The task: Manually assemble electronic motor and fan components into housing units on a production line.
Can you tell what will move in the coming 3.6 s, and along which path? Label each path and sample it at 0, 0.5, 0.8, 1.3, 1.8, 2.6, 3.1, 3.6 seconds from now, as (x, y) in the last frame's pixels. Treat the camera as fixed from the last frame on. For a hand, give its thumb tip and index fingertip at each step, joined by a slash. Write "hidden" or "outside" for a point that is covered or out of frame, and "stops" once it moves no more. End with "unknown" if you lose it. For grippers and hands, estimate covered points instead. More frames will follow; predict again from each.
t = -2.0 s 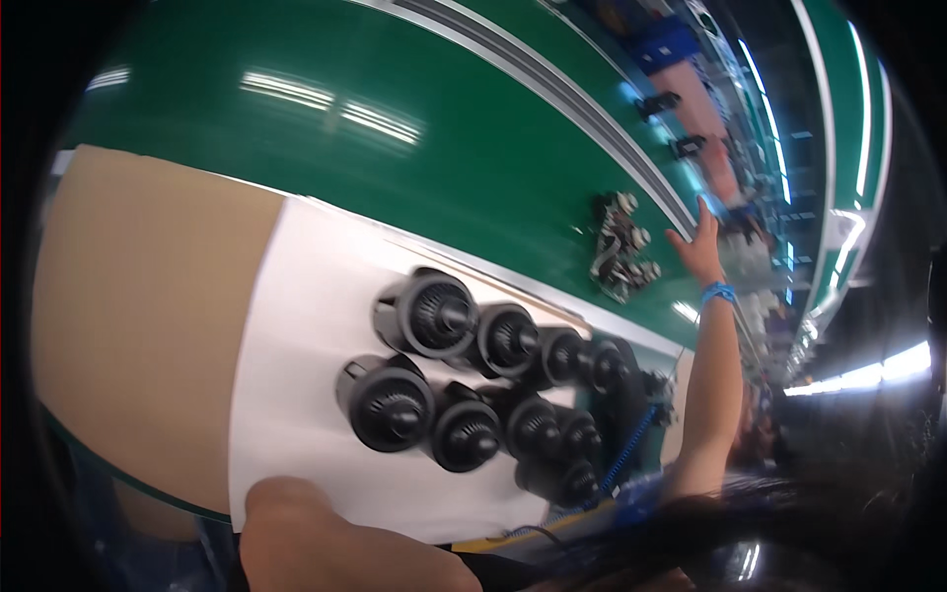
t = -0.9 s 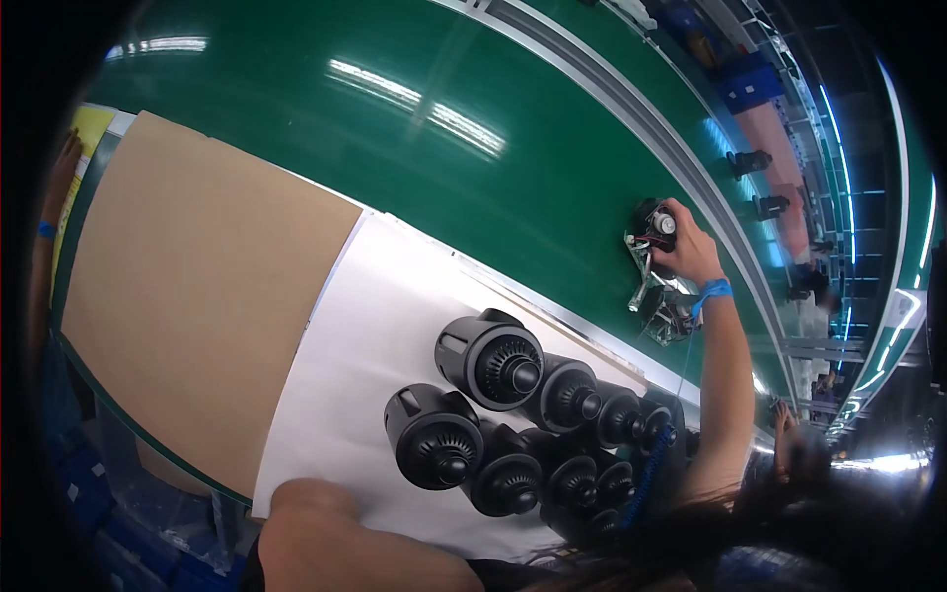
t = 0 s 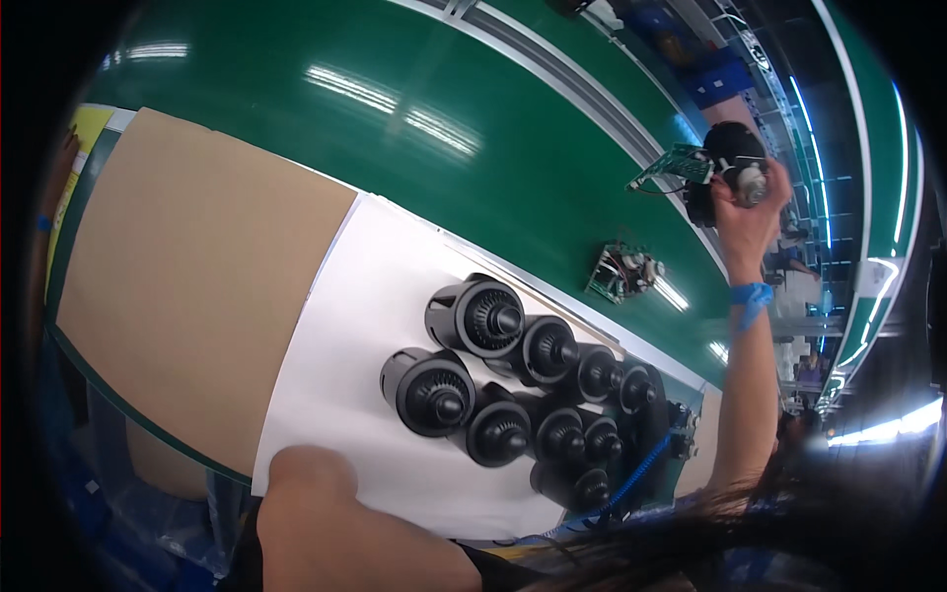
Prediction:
motor assembly with wired circuit boards: (731, 170) (492, 518) (441, 467) (432, 460) stops
black cylindrical housing: (428, 391) (428, 391) (436, 375) (328, 367) (324, 352) (308, 376) (313, 382) (337, 385)
left hand: outside (347, 447)/(337, 416) (446, 404)/(451, 345) (322, 393)/(294, 327) (356, 375)/(303, 296) (338, 409)/(265, 321) (345, 417)/(276, 326) (361, 429)/(307, 338)
right hand: (718, 177)/(770, 159) (474, 536)/(536, 493) (434, 486)/(461, 439) (492, 470)/(511, 451) (430, 509)/(437, 497) (508, 523)/(518, 520) (481, 515)/(486, 521) (474, 502)/(490, 503)

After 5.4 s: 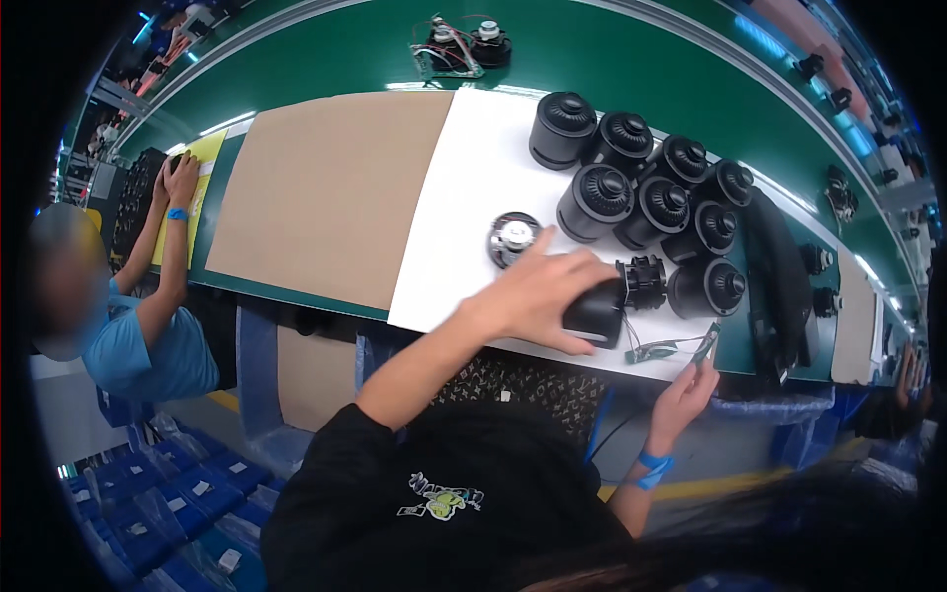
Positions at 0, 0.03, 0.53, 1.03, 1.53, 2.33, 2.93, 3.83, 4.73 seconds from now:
motor assembly with wired circuit boards: (515, 240) (505, 236) (422, 208) stops
black cylindrical housing: (595, 309) (582, 306) (557, 272) (559, 296) (541, 283) (547, 291) (548, 303) stops
motor assembly with wired circuit boards: (642, 283) (640, 283) (624, 281) (596, 277) (562, 266) (548, 274) (552, 256) (566, 293) (535, 290)
left hand: (585, 349)/(611, 273) (572, 343)/(598, 268) (563, 299)/(547, 247) (550, 328)/(546, 251) (546, 310)/(517, 245) (543, 311)/(533, 259) (544, 326)/(538, 267) (545, 325)/(536, 260) (550, 322)/(546, 267)
right hand: (694, 369)/(700, 358) (695, 368)/(702, 358) (687, 356)/(684, 342) (625, 333)/(615, 319) (630, 324)/(622, 311) (632, 306)/(629, 296) (587, 315)/(591, 305) (644, 348)/(641, 331) (602, 350)/(601, 338)

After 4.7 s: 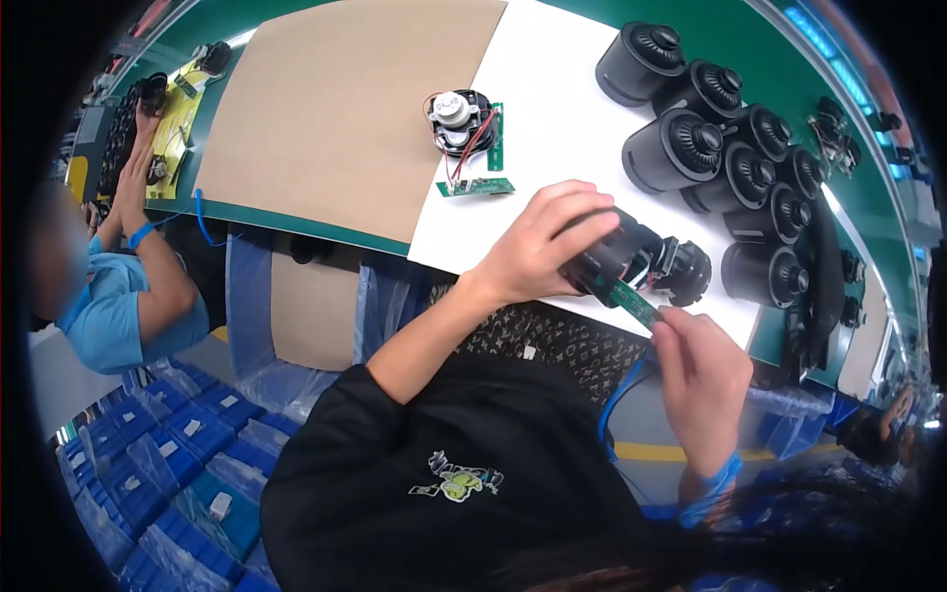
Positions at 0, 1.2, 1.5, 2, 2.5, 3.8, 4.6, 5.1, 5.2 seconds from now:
black cylindrical housing: (610, 255) (603, 250) (605, 242) (605, 264) (588, 249) (641, 321) outside outside outside
motor assembly with wired circuit boards: (679, 271) (643, 316) (641, 312) (672, 323) (646, 282) hidden hidden hidden hidden
motor assembly with wired circuit boards: hidden hidden hidden (805, 94) (805, 94) (805, 94) (805, 94) (805, 94) outside
left hand: (600, 277)/(615, 216) (606, 284)/(621, 216) (599, 291)/(618, 206) (581, 271)/(610, 215) (564, 234)/(603, 204) (598, 392)/(655, 287) outside outside outside
right hand: (667, 325)/(668, 311) (619, 286)/(648, 159) (652, 312)/(721, 258) (646, 345)/(716, 287) (602, 317)/(690, 209) (600, 383)/(690, 262) (877, 351)/(886, 279) (763, 49)/(778, 59) (745, 35)/(760, 45)

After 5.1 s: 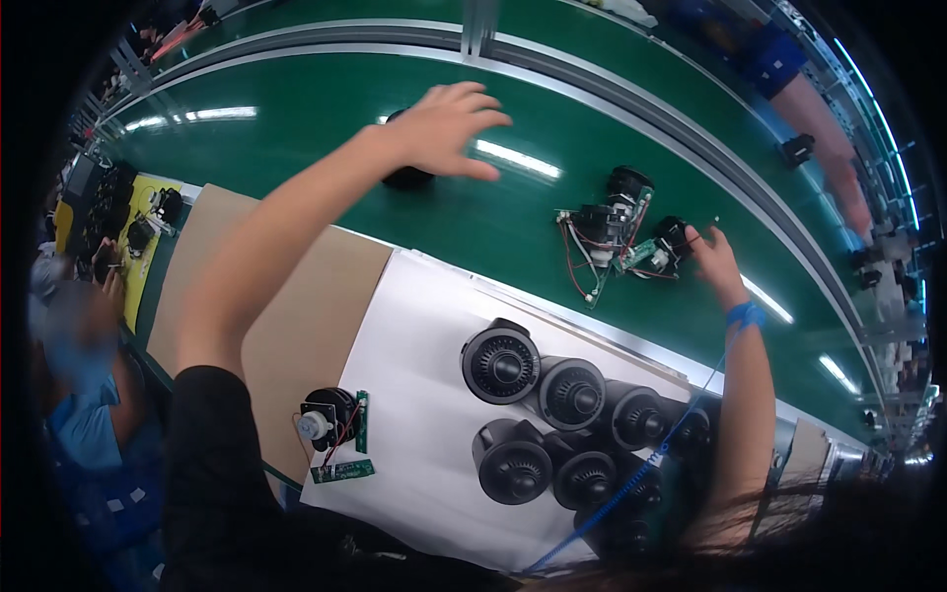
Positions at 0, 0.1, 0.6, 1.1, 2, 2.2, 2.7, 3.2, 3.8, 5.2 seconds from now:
motor assembly with wired circuit boards: (670, 244) (667, 242) (787, 246) hidden (550, 528) (558, 519) (558, 519) (558, 519) (558, 519) (814, 572)
motor assembly with wired circuit boards: (599, 228) (599, 228) (582, 206) (434, 81) (406, 424) (390, 424) stops
black cylindrical housing: (618, 530) (618, 530) (618, 530) (618, 530) (618, 530) (618, 530) (639, 512) (416, 591) (370, 512) (477, 549)
left hand: (474, 181)/(497, 126) (516, 200)/(540, 150) (581, 230)/(577, 194) (474, 119)/(486, 34) (416, 417)/(407, 370) (409, 475)/(393, 437) (330, 494)/(307, 477) outside/(428, 539) (391, 554)/(324, 497) (471, 591)/(486, 545)
right hand: (689, 231)/(710, 229) (670, 218)/(690, 216) (797, 246)/(824, 227) unknown

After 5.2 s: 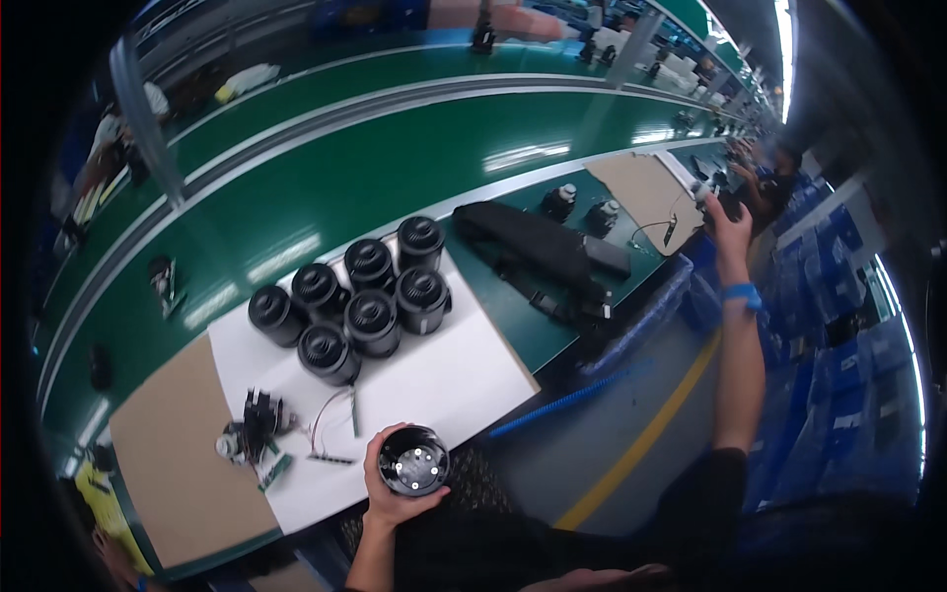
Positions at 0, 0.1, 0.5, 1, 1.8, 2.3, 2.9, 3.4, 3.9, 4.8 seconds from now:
motor assembly with wired circuit boards: (715, 204) (703, 195) (681, 214) (648, 250) hidden hidden hidden hidden hidden hidden
motor assembly with wired circuit boards: (266, 416) (266, 416) (266, 416) (266, 416) (266, 416) (266, 416) (266, 416) (265, 410) (471, 373) (478, 364)
black cylindrical housing: (413, 460) (408, 443) (411, 441) (405, 439) (457, 478) (346, 529) (334, 518) (333, 528) (329, 507) (342, 445)
left hand: (447, 495)/(380, 434) (446, 474)/(373, 416) (440, 468)/(380, 410) (434, 463)/(373, 404) (478, 515)/(440, 437) (394, 543)/(299, 520) (376, 528)/(293, 501) (373, 535)/(292, 510) (373, 522)/(284, 488) (380, 457)/(303, 426)
right hand: (704, 198)/(728, 200) (697, 185)/(703, 192) (677, 202)/(687, 222) (634, 255)/(672, 249) (551, 481)/(517, 460) (372, 405)/(363, 383) (329, 363)/(285, 325) (286, 428)/(246, 366) (478, 390)/(478, 316) (474, 423)/(453, 399)

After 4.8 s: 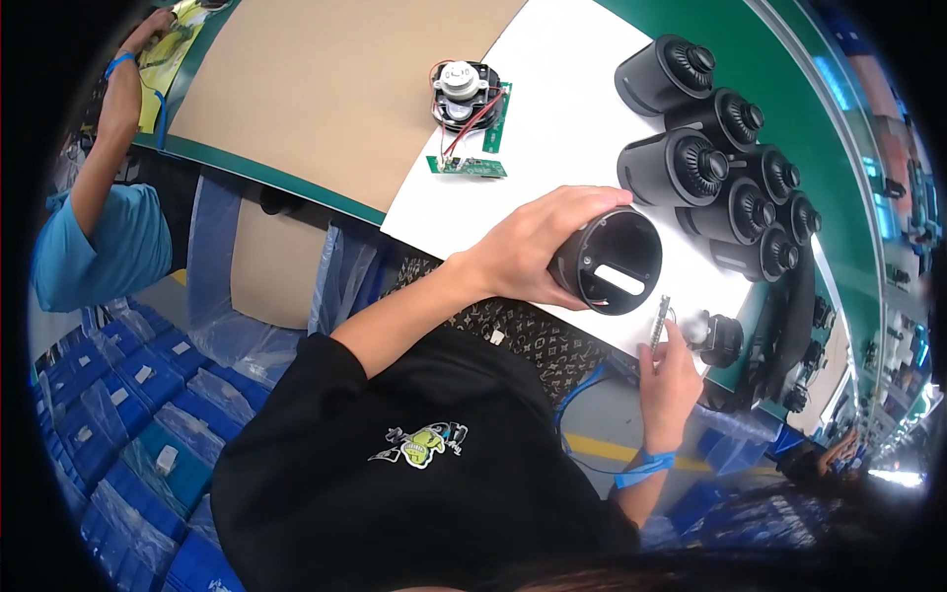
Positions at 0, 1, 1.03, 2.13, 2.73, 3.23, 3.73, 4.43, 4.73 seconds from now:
motor assembly with wired circuit boards: (715, 339) (654, 304) (653, 302) (661, 323) (634, 311) (657, 311) (669, 316) (672, 300) (663, 306)
black cylindrical housing: (608, 259) (596, 249) (592, 245) (584, 259) (592, 264) (597, 261) (610, 267) (621, 270) (612, 269)
left hand: (599, 301)/(621, 201) (571, 274)/(630, 205) (565, 272)/(623, 202) (572, 300)/(617, 214) (577, 305)/(627, 227) (577, 304)/(630, 229) (581, 309)/(640, 228) (597, 313)/(653, 237) (590, 309)/(639, 233)
right hand: (644, 351)/(667, 324) (677, 283)/(675, 258) (675, 283)/(673, 259) (685, 290)/(676, 272) (632, 263)/(640, 236) (639, 273)/(649, 252) (683, 334)/(699, 321) (631, 319)/(649, 306) (654, 333)/(683, 269)

